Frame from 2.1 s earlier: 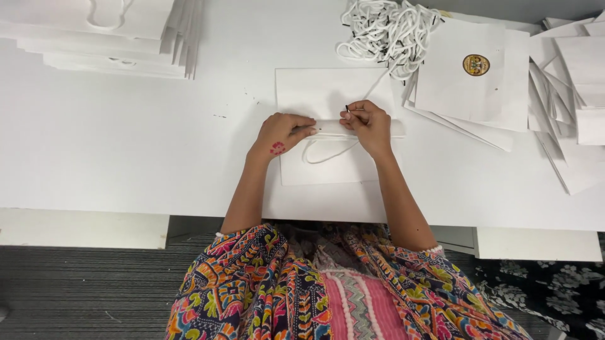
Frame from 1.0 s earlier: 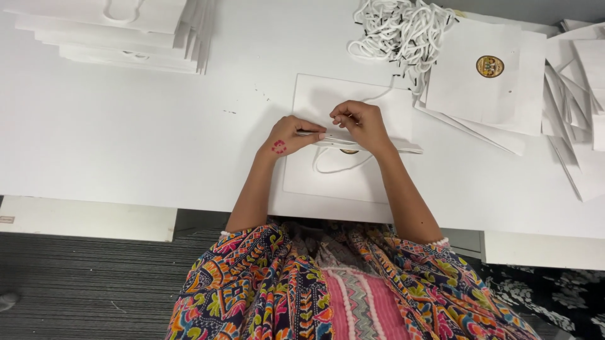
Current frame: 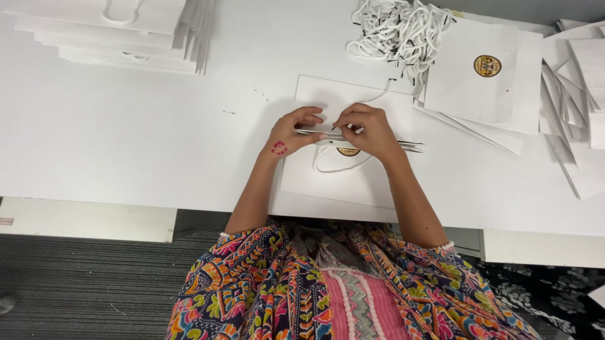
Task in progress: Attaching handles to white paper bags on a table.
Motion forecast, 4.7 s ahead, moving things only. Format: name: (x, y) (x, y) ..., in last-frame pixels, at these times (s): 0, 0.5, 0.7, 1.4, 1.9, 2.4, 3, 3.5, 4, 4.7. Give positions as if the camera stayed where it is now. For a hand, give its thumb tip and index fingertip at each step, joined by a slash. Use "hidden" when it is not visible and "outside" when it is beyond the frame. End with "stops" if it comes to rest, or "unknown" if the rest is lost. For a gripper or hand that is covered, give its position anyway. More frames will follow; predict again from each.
white cord handle: (363, 102) (362, 104) (362, 104) (358, 105) (357, 104) (353, 100) (356, 103) (347, 108) (362, 113) (367, 97)
left hand: (324, 138)/(321, 112) (323, 139)/(314, 111) (323, 137)/(317, 117) (318, 129)/(315, 120) (315, 132)/(311, 130) (316, 130)/(322, 129) (315, 133)/(322, 132) (315, 133)/(319, 132) (331, 137)/(332, 137) (330, 156)/(367, 142)
right hand: (344, 129)/(336, 124) (342, 132)/(333, 129) (342, 133)/(333, 132) (337, 132)/(337, 126) (333, 134)/(331, 132) (331, 135)/(332, 130) (337, 123)/(339, 127) (343, 104)/(342, 115) (376, 96)/(377, 98) (403, 94)/(394, 79)

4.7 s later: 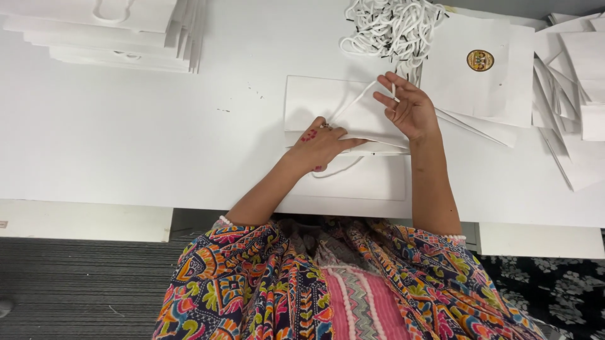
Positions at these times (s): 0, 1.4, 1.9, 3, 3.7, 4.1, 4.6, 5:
white cord handle: (362, 93) (354, 102) (356, 98) (360, 108) (361, 112) stops
left hand: (325, 154)/(363, 139) (341, 142)/(358, 145) (341, 141)/(365, 141) (335, 138)/(352, 131) (336, 146)/(359, 131) stops
right hand: (398, 90)/(389, 75) (371, 110)/(363, 101) (360, 119)/(354, 115) (366, 120)/(368, 117) (368, 125)/(372, 123) (369, 117)/(370, 127) stops

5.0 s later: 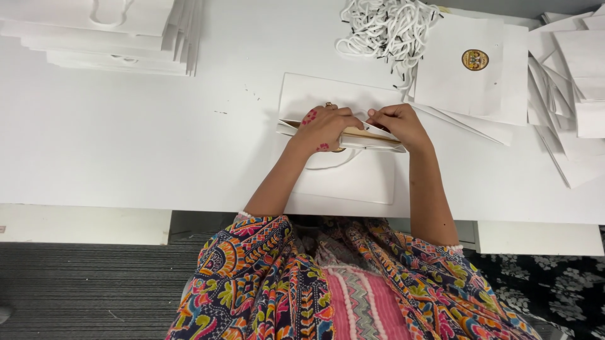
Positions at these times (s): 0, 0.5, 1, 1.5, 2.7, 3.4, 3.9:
white paper bag with logo: (340, 145) (340, 146) (340, 147) (340, 147) (339, 147) (337, 150) (326, 165)
left hand: (334, 143)/(358, 129) (333, 138)/(357, 129) (335, 134)/(357, 127) (335, 134)/(358, 128) (332, 140)/(354, 131) (341, 138)/(347, 122) (307, 130)/(296, 104)
right hand: (369, 113)/(371, 123) (371, 120)/(370, 117) (365, 133)/(364, 126) (369, 133)/(365, 124) (376, 102)/(371, 112) (378, 115)/(371, 119) (368, 132)/(375, 117)

